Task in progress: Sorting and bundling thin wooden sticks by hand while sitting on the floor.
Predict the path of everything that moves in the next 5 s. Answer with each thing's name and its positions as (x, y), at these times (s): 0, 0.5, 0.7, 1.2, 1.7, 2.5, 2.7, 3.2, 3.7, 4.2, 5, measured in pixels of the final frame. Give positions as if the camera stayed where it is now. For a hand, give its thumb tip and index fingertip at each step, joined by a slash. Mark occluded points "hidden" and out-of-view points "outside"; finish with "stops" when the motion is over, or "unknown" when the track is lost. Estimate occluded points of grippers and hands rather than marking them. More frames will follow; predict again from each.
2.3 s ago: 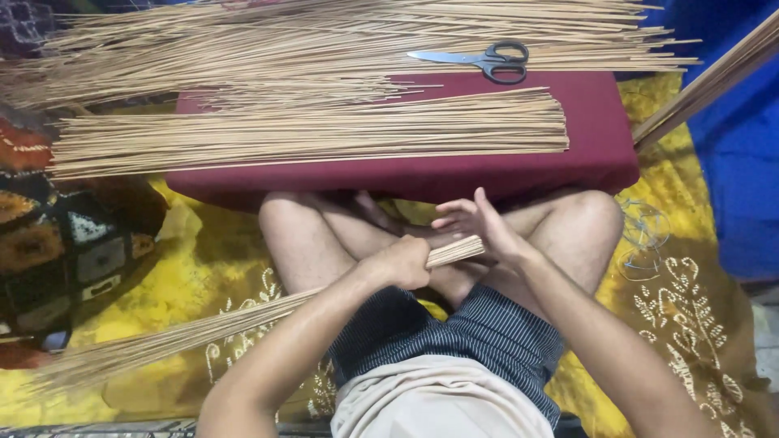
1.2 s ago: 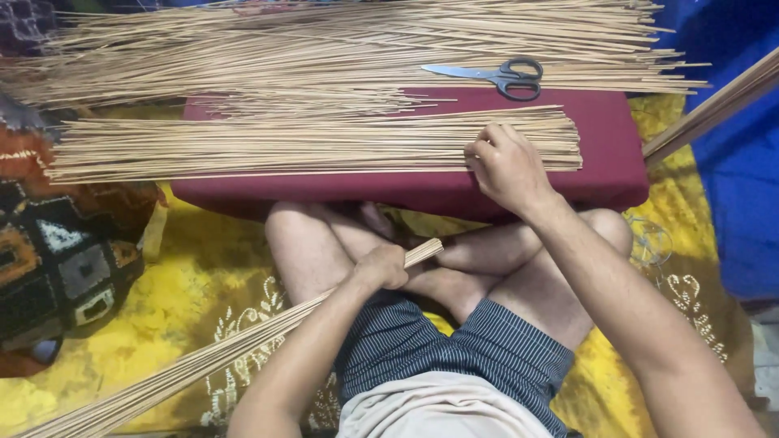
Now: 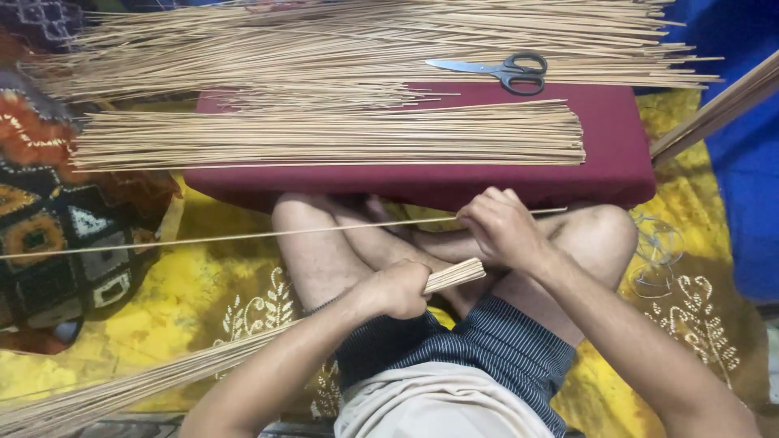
bundle of thin wooden sticks: (243, 350) (241, 337) (241, 337) (234, 331) (238, 342) (260, 322) (261, 317) (262, 309) (266, 295) (259, 289) (257, 300)
single thin wooden stick: (280, 234) (289, 281) (265, 281) (350, 293) (372, 272) hidden hidden hidden hidden hidden hidden
left hand: (420, 300)/(419, 300) (411, 269)/(407, 265) (411, 269)/(408, 264) (423, 266)/(406, 278) (434, 259)/(414, 261) (445, 264)/(424, 250) (445, 260)/(421, 250) (448, 266)/(429, 262) (454, 284)/(438, 275) (443, 280)/(427, 269) (447, 287)/(431, 289)
right hand: (461, 218)/(462, 218) (446, 265)/(441, 264) (455, 265)/(447, 262) (512, 241)/(502, 240) (475, 230)/(488, 215) (464, 231)/(481, 206) (466, 231)/(483, 205) (550, 202)/(508, 200) (531, 197)/(468, 204) (460, 276)/(455, 231) (484, 272)/(493, 257)

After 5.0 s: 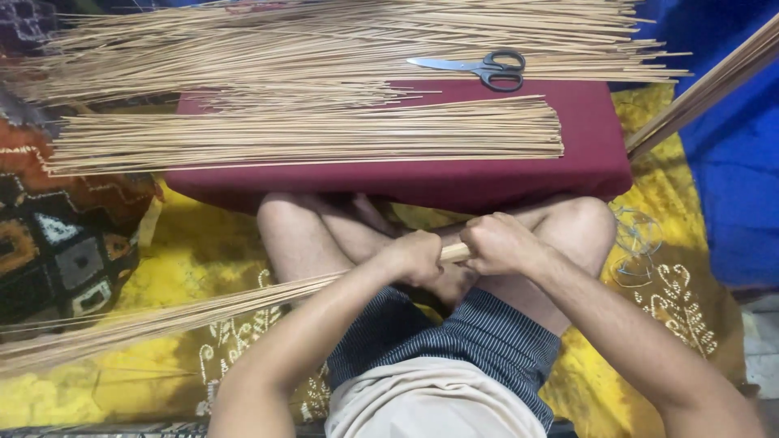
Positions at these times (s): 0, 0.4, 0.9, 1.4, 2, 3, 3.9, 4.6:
bundle of thin wooden sticks: (243, 303) (247, 325) (241, 311) (242, 326) (239, 311) (239, 317) (243, 298) (243, 300)
left hand: (435, 281)/(419, 283) (425, 282)/(419, 284) (430, 271)/(425, 269) (427, 281)/(418, 284) (425, 279)/(416, 283) (426, 277)/(415, 272) (419, 276)/(413, 275) (439, 275)/(424, 264)
right hand: (471, 264)/(479, 249) (469, 259)/(472, 244) (466, 274)/(475, 262) (462, 254)/(465, 240) (468, 251)/(470, 242) (453, 270)/(454, 240) (483, 187)/(439, 217) (470, 262)/(474, 256)

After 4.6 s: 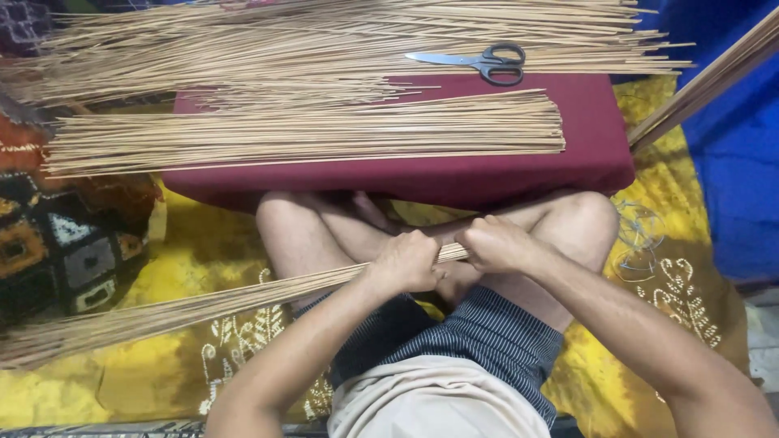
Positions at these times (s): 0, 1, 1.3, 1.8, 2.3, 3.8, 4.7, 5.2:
bundle of thin wooden sticks: (243, 298) (248, 309) (244, 304) (246, 294) (235, 316) (222, 315) (227, 319) (230, 321)
single thin wooden stick: hidden hidden hidden hidden hidden (331, 157) (259, 296) (255, 279)
left hand: (439, 273)/(425, 262) (429, 270)/(424, 275) (419, 267)/(412, 261) (412, 268)/(407, 261) (388, 259)/(384, 253) (387, 265)/(383, 257) (399, 260)/(393, 256) (388, 260)/(381, 252)
right hand: (471, 259)/(475, 253) (456, 234)/(459, 234) (514, 167)/(483, 184) (468, 188)/(441, 205) (483, 136)/(482, 130) (496, 150)/(500, 147) (452, 258)/(446, 258) (495, 240)/(487, 236)

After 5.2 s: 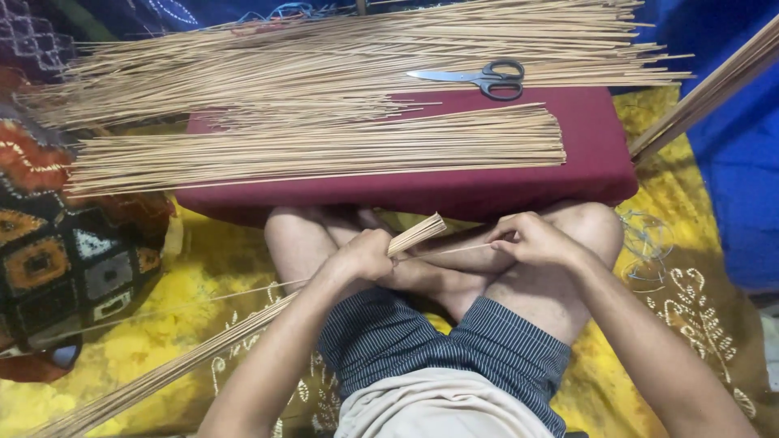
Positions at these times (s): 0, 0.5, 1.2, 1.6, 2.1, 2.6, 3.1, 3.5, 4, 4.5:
bundle of thin wooden sticks: (237, 331) (262, 315) (273, 295) (271, 295) (271, 297) (266, 308) (259, 298) (250, 298) (247, 332) (247, 318)
single thin wooden stick: (262, 290) (274, 300) hidden hidden hidden hidden hidden hidden hidden hidden
left hand: (391, 269)/(385, 262) (432, 262)/(421, 254) (438, 265)/(423, 242) (440, 260)/(425, 242) (438, 255)/(425, 240) (451, 290)/(428, 277) (432, 296)/(421, 284) (431, 277)/(426, 267) (429, 288)/(421, 293) (433, 286)/(423, 272)
right hand: (497, 248)/(490, 244) (486, 231)/(495, 218) (474, 228)/(488, 207) (472, 228)/(490, 206) (471, 227)/(488, 204) (559, 194)/(505, 194) (465, 223)/(451, 218) (465, 282)/(471, 275) (452, 246)/(449, 238) (460, 267)/(471, 260)

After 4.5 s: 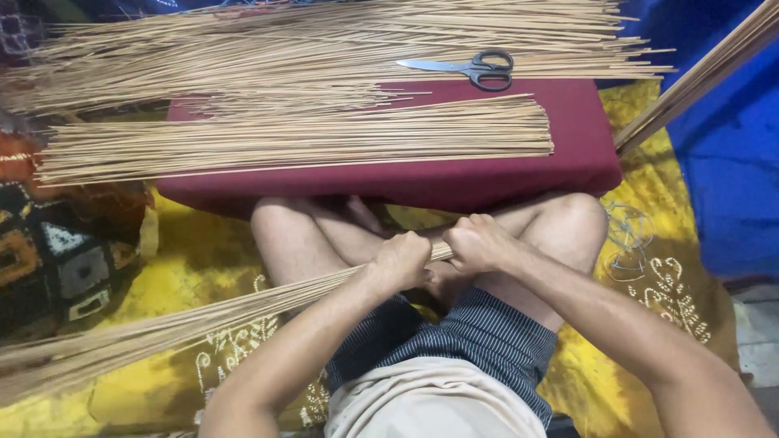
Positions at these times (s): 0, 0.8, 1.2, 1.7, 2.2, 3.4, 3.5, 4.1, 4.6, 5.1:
bundle of thin wooden sticks: (237, 310) (231, 309) (227, 322) (234, 291) (235, 303) (236, 309) (235, 297) (234, 306) (229, 289) (228, 311)
left hand: (426, 276)/(416, 263) (422, 268)/(412, 263) (418, 274)/(411, 278) (413, 261)/(415, 259) (425, 270)/(416, 277) (419, 274)/(410, 259) (416, 262)/(413, 258) (436, 270)/(413, 264) (407, 256)/(410, 254) (412, 263)/(405, 265)
right hand: (453, 257)/(464, 250) (441, 264)/(454, 262) (435, 244)/(448, 237) (446, 273)/(462, 266) (443, 231)/(449, 234) (441, 262)/(444, 242) (439, 276)/(453, 255) (439, 226)/(449, 230) (445, 265)/(460, 270) (431, 238)/(446, 231)

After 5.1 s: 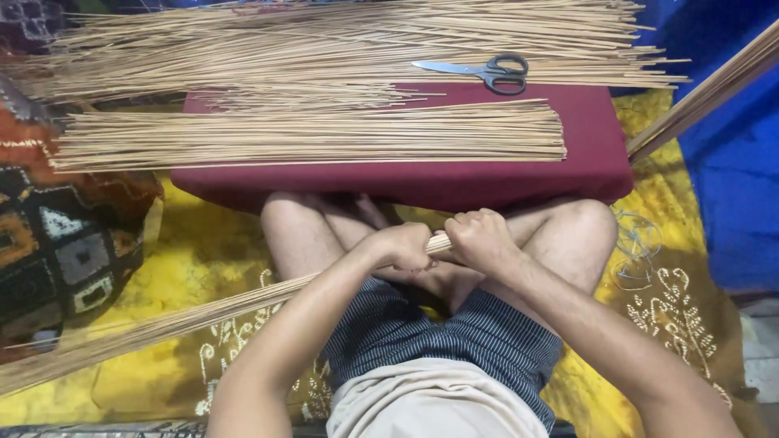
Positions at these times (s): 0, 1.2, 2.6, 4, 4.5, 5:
bundle of thin wooden sticks: (237, 304) (246, 312) (243, 308) (243, 315) (238, 319) (259, 316)
single thin wooden stick: hidden hidden (331, 157) (244, 290) (257, 274) (265, 301)
left hand: (423, 265)/(415, 266) (419, 266)/(402, 259) (418, 262)/(409, 258) (406, 257)/(400, 249) (405, 260)/(400, 248) (459, 236)/(431, 234)
right hand: (443, 240)/(457, 235) (485, 168)/(488, 164) (491, 162)/(498, 154) (450, 259)/(444, 258) (493, 246)/(484, 243) (483, 215)/(497, 196)

